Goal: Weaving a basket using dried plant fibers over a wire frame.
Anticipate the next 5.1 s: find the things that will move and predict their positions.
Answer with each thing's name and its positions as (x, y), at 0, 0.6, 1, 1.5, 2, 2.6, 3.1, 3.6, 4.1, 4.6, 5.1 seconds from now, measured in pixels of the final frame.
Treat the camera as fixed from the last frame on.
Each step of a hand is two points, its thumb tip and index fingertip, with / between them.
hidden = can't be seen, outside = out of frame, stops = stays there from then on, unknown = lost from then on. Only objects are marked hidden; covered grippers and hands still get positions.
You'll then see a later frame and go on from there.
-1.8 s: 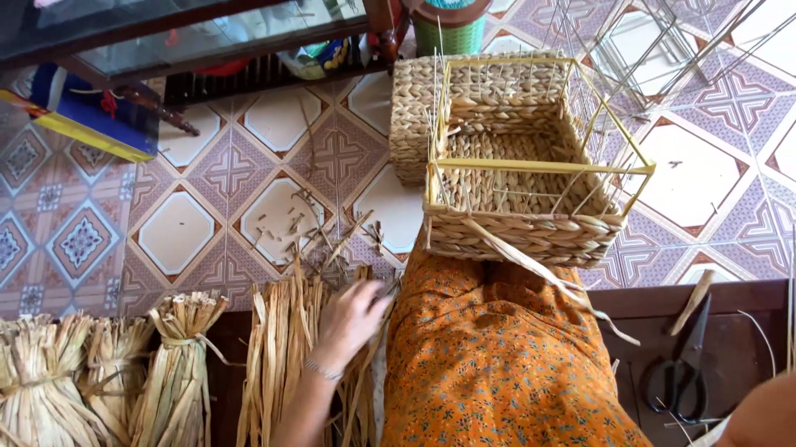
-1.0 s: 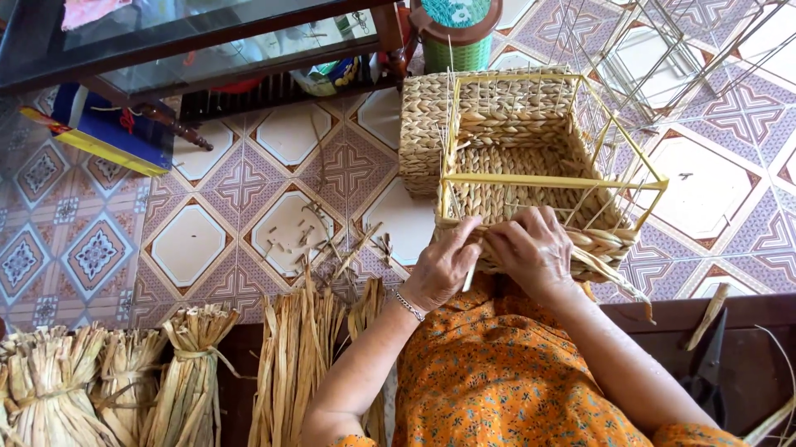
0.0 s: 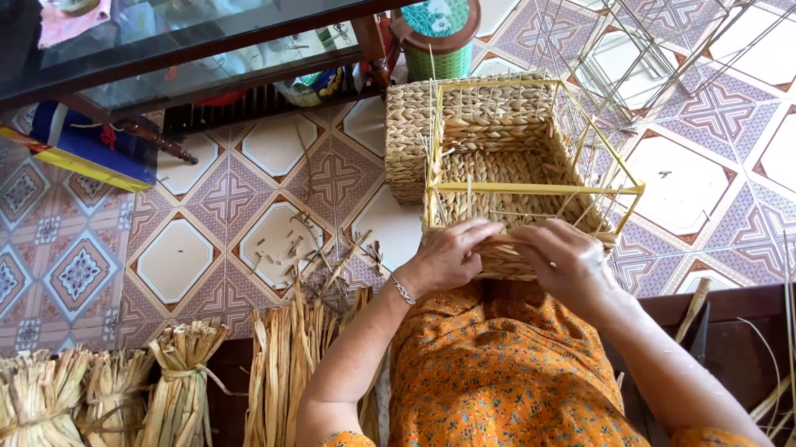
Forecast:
partly woven basket on yellow wire frame: (519, 183) (518, 179) (520, 182) (516, 179) (518, 182) (511, 181) (514, 187) (505, 190) (496, 183) (489, 184) (489, 183)
left hand: (478, 247)/(499, 229) (477, 237)/(488, 241) (495, 225)/(491, 214) (496, 242)/(509, 235) (503, 234)/(499, 226) (493, 256)/(499, 232) (461, 247)/(458, 236) (429, 236)/(425, 240) (430, 233)/(418, 244) (433, 236)/(411, 221) (482, 230)/(475, 238)
right hand: (518, 248)/(517, 230) (514, 236)/(537, 237) (537, 256)/(549, 254) (541, 267)/(543, 252) (538, 251)/(538, 242) (519, 240)/(512, 216) (523, 241)/(523, 237) (528, 242)/(523, 234) (534, 234)/(540, 230) (507, 238)/(515, 229) (517, 236)/(522, 239)

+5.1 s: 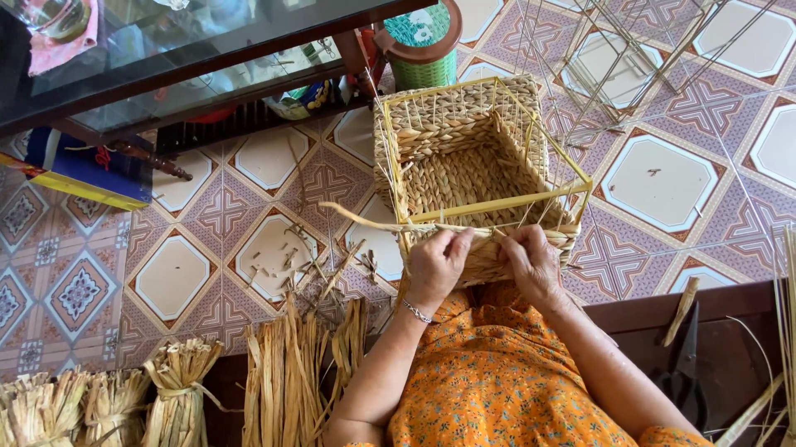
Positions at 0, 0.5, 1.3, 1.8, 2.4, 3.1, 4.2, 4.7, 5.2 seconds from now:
left hand: (471, 234)/(465, 242) (471, 241)/(464, 240) (476, 236)/(473, 233) (476, 242)/(474, 234) (474, 237)/(474, 220) (489, 247)/(479, 228) (499, 227)/(489, 238) (492, 238)/(487, 233) (502, 256)/(519, 234)
right hand: (507, 239)/(512, 242) (502, 240)/(508, 233) (534, 251)/(543, 244) (541, 250)/(540, 255) (551, 259)/(547, 260) (545, 249)/(550, 242) (516, 260)/(521, 244) (519, 270)/(521, 265) (539, 244)/(533, 236)

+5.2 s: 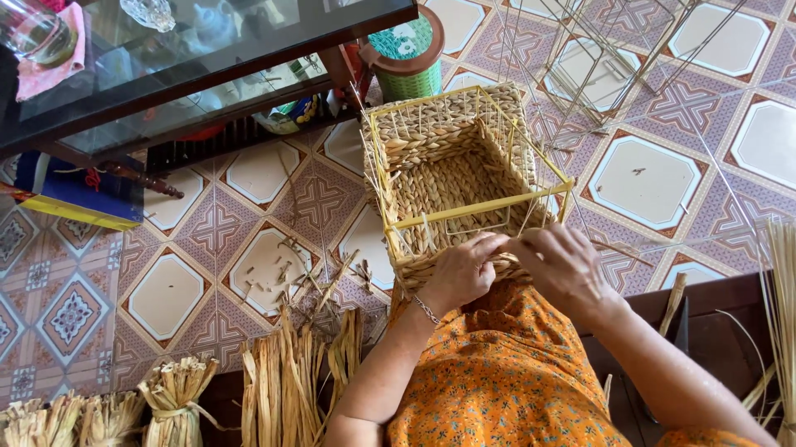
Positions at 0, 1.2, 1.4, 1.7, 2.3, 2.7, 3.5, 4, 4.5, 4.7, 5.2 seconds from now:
partly woven basket on yellow wire frame: (463, 194) (461, 190) (461, 190) (460, 190) (462, 187) (457, 191) (435, 194) stops
left hand: (489, 260)/(504, 237) (492, 247)/(491, 244) (495, 240)/(488, 234) (498, 231)/(492, 227) (511, 254)/(525, 230) (515, 241)/(510, 232) (479, 235)/(475, 231) (498, 261)/(508, 231) (503, 248)/(497, 237) (495, 248)/(491, 246) (453, 263)/(453, 257)
right hand: (523, 247)/(516, 239) (511, 238)/(535, 233) (520, 246)/(536, 245) (516, 268)/(532, 258) (547, 236)/(544, 228) (537, 232)/(566, 223) (506, 271)/(522, 261) (526, 248)/(521, 241) (517, 240)/(538, 227) (517, 240)/(538, 237) (546, 255)/(549, 240)

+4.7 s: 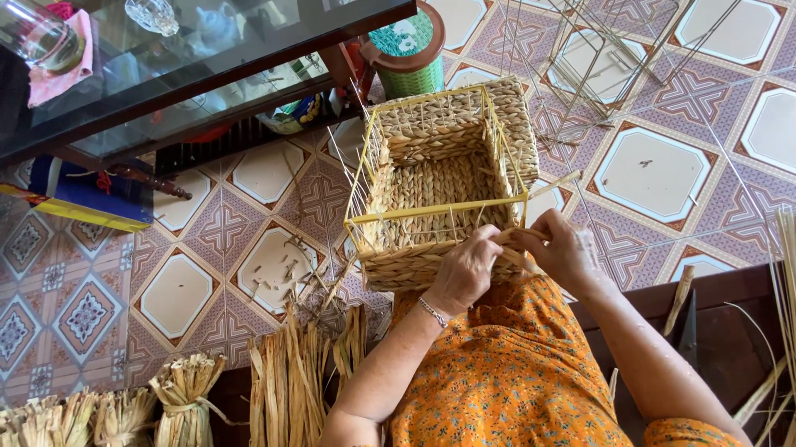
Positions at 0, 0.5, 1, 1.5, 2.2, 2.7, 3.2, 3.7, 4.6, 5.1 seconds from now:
long dried fiber strand: hidden hidden hidden (343, 383) (395, 320) (524, 335) (567, 296) (611, 255) (529, 260) (520, 166)
left hand: (497, 246)/(493, 245) (455, 263)/(454, 256) (338, 355)/(341, 367) (341, 383)/(342, 382) (406, 350)/(400, 351) (502, 376)/(496, 367) (491, 250)/(488, 227) (487, 246)/(484, 252) (501, 230)/(508, 219) (496, 230)/(490, 224)
right hand: (519, 238)/(541, 235) (549, 253)/(552, 238) (555, 243)/(560, 241) (542, 256)/(546, 250) (479, 332)/(471, 307) (521, 292)/(500, 268) (704, 218)/(706, 203) (515, 243)/(525, 238) (536, 273)/(538, 265) (545, 226)/(544, 229)

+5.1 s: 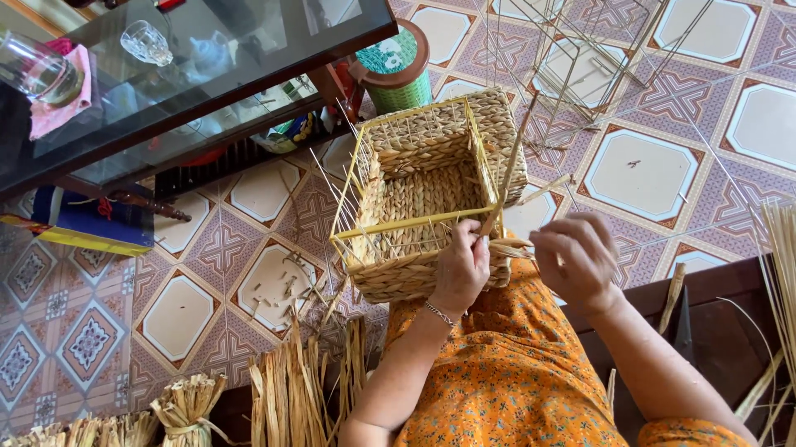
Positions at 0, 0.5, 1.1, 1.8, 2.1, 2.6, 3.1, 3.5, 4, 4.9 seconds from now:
partly woven basket on yellow wire frame: (419, 207) (423, 212) (423, 210) (425, 206) (425, 206) (426, 207) (392, 228) (400, 243) (490, 197) (494, 200)
long dried fiber strand: (507, 174) (497, 213) (523, 253) (523, 244) (529, 251) (518, 234) (473, 223) (436, 255) (473, 228) (447, 236)
left hand: (488, 237)/(482, 231) (500, 246)/(497, 242) (512, 244)/(500, 246) (514, 238)/(502, 243) (515, 238)/(504, 242) (518, 240)/(505, 248) (404, 262)/(396, 277) (352, 299)/(348, 315) (380, 230)/(380, 233) (387, 226)/(394, 212)
right hand: (532, 232)/(531, 235) (510, 229)/(503, 219) (537, 218)/(527, 227) (526, 259)/(534, 242) (543, 271)/(546, 265) (521, 228)/(520, 221) (529, 190)/(524, 191) (530, 185)/(529, 178) (593, 207)/(610, 185) (405, 232)/(408, 222)

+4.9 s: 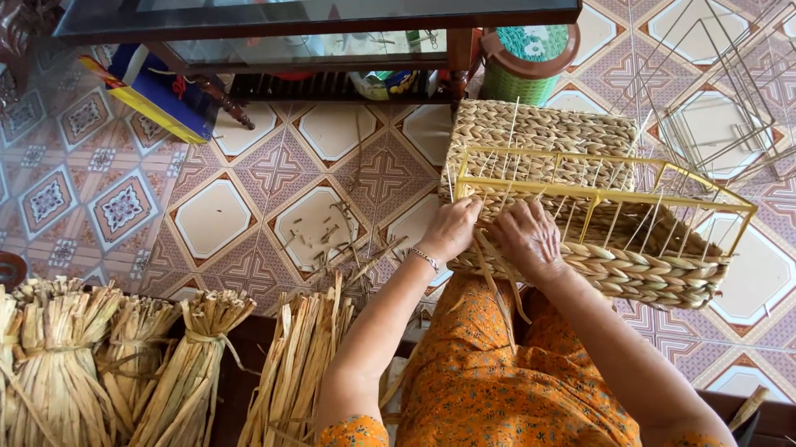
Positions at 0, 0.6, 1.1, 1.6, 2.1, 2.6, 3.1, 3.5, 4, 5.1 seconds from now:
long dried fiber strand: (529, 246) (544, 244) (582, 259) (583, 270) (514, 231) (530, 258) (523, 241) (528, 243) (634, 213) (684, 238)
left hand: (464, 210)/(478, 200) (485, 233)/(480, 227) (478, 220)/(478, 216) (483, 209)/(490, 193) (488, 233)/(508, 221) (500, 234)/(502, 222) (501, 210)/(498, 201) (501, 212)/(502, 187) (505, 243)/(510, 235) (515, 213)/(511, 208)
right hand: (493, 225)/(500, 217) (484, 211)/(490, 215) (500, 217)/(514, 221) (488, 258)/(512, 250) (522, 221)/(521, 217) (517, 231)/(540, 230) (529, 241)/(542, 241) (536, 256)/(544, 258) (542, 212)/(538, 219) (573, 265)/(589, 272)

